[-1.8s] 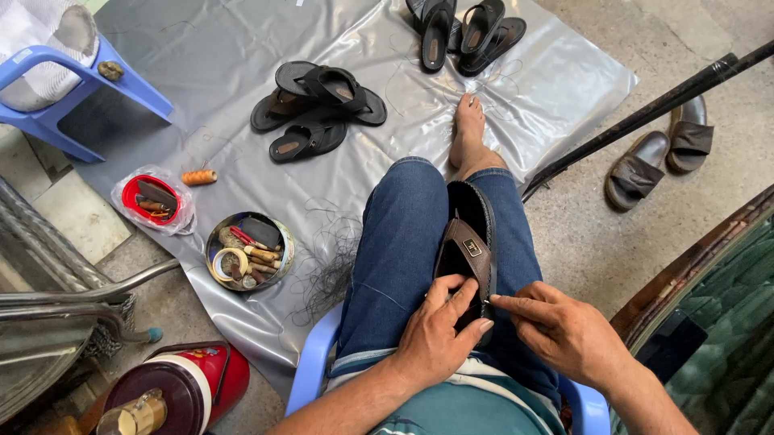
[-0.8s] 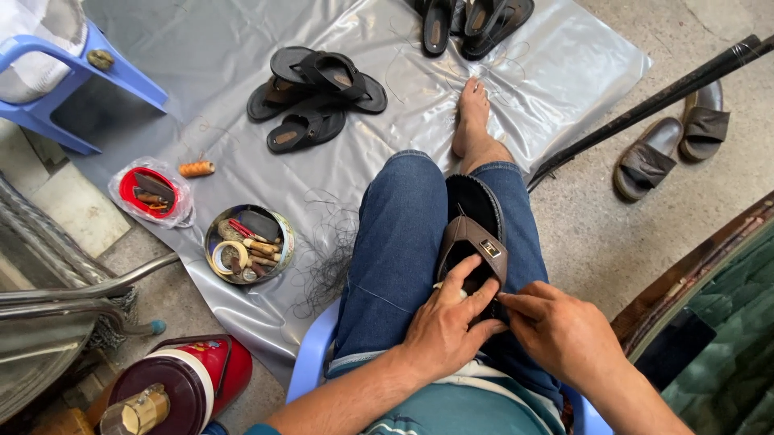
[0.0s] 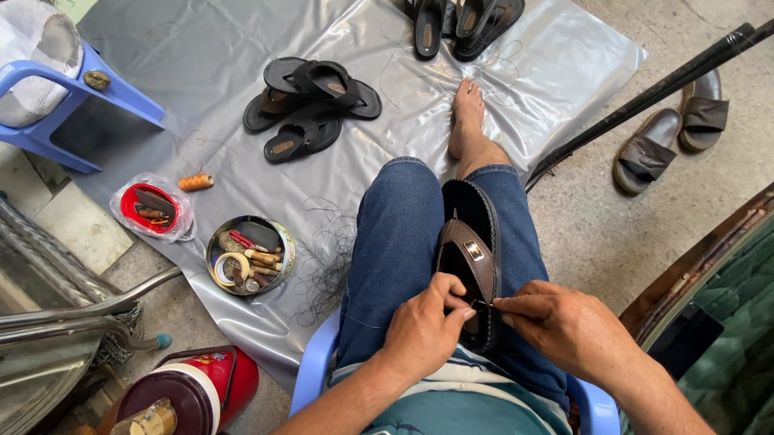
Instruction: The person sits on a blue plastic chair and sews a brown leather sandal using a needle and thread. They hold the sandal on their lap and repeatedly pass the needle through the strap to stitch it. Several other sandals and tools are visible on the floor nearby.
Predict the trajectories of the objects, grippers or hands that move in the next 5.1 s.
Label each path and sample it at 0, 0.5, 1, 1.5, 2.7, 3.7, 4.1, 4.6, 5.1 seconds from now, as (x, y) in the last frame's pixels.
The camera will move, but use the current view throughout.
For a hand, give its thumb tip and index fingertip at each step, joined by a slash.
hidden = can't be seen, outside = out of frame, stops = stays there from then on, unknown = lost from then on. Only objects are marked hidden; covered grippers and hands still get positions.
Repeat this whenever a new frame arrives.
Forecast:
wooden-handled stitching awl: (496, 306) (525, 304) (524, 308) hidden (532, 308) (526, 315) (524, 318) (531, 324) (534, 320)
thin sewing thread: (476, 304) (504, 312) (509, 315) (502, 314) (489, 309) (501, 330) (486, 325) (490, 319) (485, 314)
left hand: (469, 314)/(460, 295) (473, 321)/(495, 296) (502, 336)/(501, 303) (505, 341)/(499, 294) (475, 297)/(476, 298) (476, 346)/(479, 345) (449, 328)/(459, 315) (445, 386)/(462, 396) (478, 333)/(457, 337)
right hand: (507, 321)/(493, 306) (550, 330)/(521, 301) (560, 334)/(521, 304) (553, 328)/(514, 297) (502, 306)/(506, 319) (767, 252)/(755, 261) (505, 320)/(504, 314) (499, 333)/(499, 322) (501, 314)/(498, 315)

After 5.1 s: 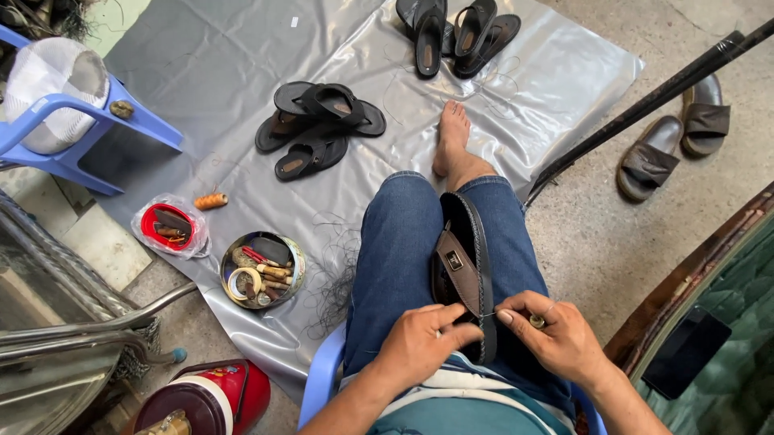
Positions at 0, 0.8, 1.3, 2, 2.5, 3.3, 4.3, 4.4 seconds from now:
brown leather thong sandal with metal badge: (463, 274) (462, 273) (464, 271) (465, 269) (465, 257) (461, 254) stops
wooden-handled stitching awl: (535, 320) (589, 315) (516, 314) (497, 312) hidden hidden hidden hidden
left hand: (479, 333)/(459, 337) (362, 287)/(366, 276) (482, 334)/(463, 281) (486, 331)/(479, 276) (503, 327)/(499, 281) (497, 326)/(495, 283) (491, 327)/(489, 286) (489, 328)/(489, 285)
right hand: (502, 315)/(500, 317) (566, 337)/(580, 311) (539, 338)/(505, 310) (523, 325)/(492, 306) (530, 313)/(507, 301) (533, 316)/(507, 304) (522, 315)/(498, 304) (518, 315)/(496, 302)

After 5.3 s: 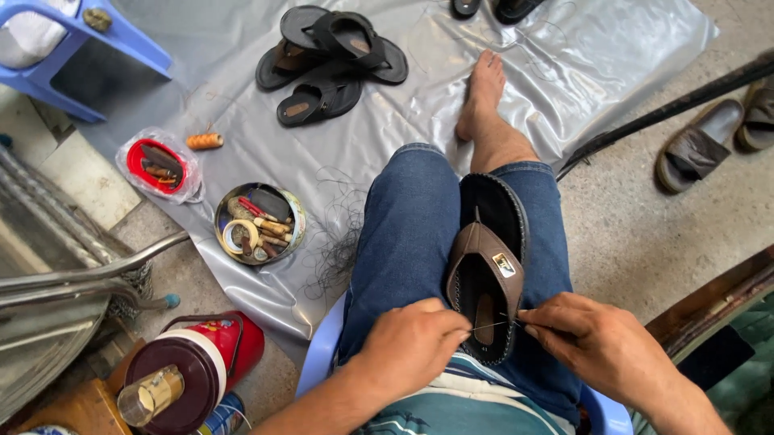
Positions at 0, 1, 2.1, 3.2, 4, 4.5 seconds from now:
wooden-handled stitching awl: (518, 321) hidden (562, 344) hidden (559, 327) (570, 326)
thin sewing thread: (487, 325) hidden (522, 328) (542, 332) (513, 323) (519, 324)
left hand: (464, 334)/(468, 331) (488, 329)/(522, 299) (516, 333)/(524, 324) (496, 359)/(501, 343) (490, 355)/(481, 311) (472, 335)/(488, 312)
right hand: (532, 335)/(517, 318) (542, 344)/(517, 314) (529, 339)/(522, 337) outside/(758, 270) (525, 322)/(521, 324) (535, 322)/(528, 321)

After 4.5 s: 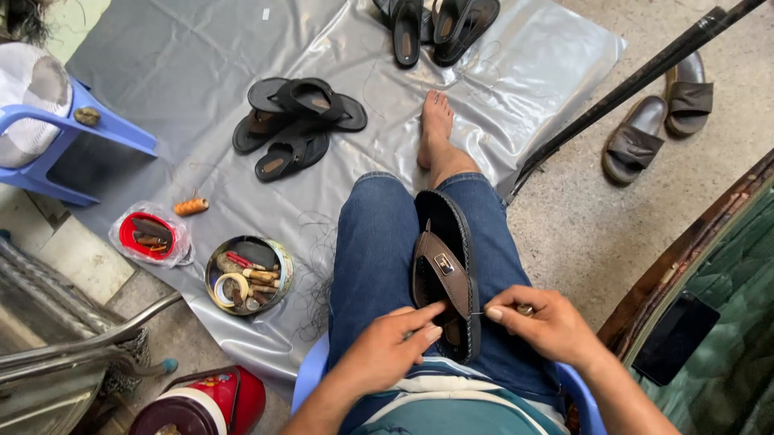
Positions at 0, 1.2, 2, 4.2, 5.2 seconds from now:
wooden-handled stitching awl: (524, 309) hidden (477, 309) hidden (512, 318)
thin sewing thread: (476, 314) hidden (445, 319) (501, 309) (473, 312)
left hand: (433, 330)/(447, 309) (469, 335)/(461, 291) (420, 336)/(427, 336) (464, 337)/(464, 332) (455, 328)/(460, 320)
right hand: (493, 311)/(489, 313) (501, 329)/(477, 308) (489, 322)/(478, 309) (759, 227)/(720, 259) (491, 319)/(481, 313)

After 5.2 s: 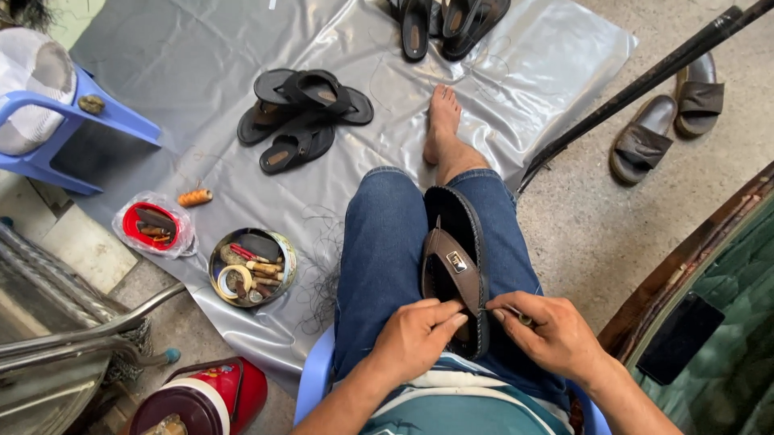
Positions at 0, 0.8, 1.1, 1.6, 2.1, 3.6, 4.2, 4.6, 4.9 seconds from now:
wooden-handled stitching awl: (520, 318) (492, 320) (494, 319) hidden hidden (486, 303) (512, 299) (529, 297) (540, 339)
thin sewing thread: (481, 311) (456, 318) hidden hidden hidden (455, 314) (484, 311) (501, 310) (502, 319)
left hand: (463, 326)/(468, 318) (436, 322)/(436, 285) (470, 332)/(461, 288) (489, 324)/(488, 285) (487, 321)/(486, 285) (434, 336)/(437, 338) (463, 323)/(476, 304) (477, 333)/(478, 292) (486, 323)/(491, 309)
right hand: (499, 318)/(489, 311) (511, 327)/(485, 303) (514, 322)/(485, 306) (521, 317)/(499, 301) (511, 311)/(496, 299) (499, 315)/(487, 306) (496, 322)/(486, 310) (560, 315)/(523, 292) (529, 354)/(499, 303)

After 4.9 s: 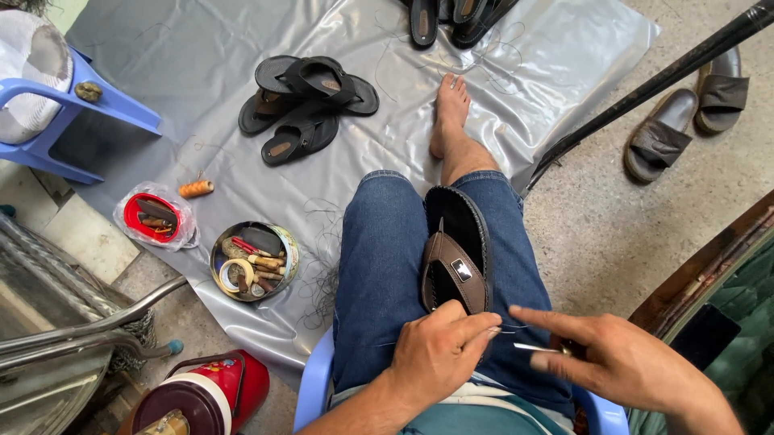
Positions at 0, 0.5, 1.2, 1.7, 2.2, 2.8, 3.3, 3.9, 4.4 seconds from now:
wooden-handled stitching awl: (547, 349) (505, 326) (520, 324) (528, 310) (529, 317) (541, 329) (503, 339) (517, 343) (509, 351)
thin sewing thread: (508, 329) (487, 325) (493, 332) (482, 319) (605, 304) (614, 333) (605, 338) (607, 339) (599, 344)
left hand: (492, 332)/(497, 317) (484, 343)/(486, 335) (459, 338)/(461, 320) (376, 366)/(383, 388) (452, 326)/(470, 308) (433, 344)/(406, 294) (467, 356)/(431, 279) (468, 365)/(435, 288) (347, 326)/(332, 294)
right hand: (535, 365)/(505, 310) (500, 334)/(515, 334) (503, 332)/(499, 311) (498, 309)/(497, 311) (497, 316)/(494, 312) (504, 324)/(503, 319) (497, 335)/(480, 329) (488, 342)/(502, 344) (469, 351)/(491, 328)

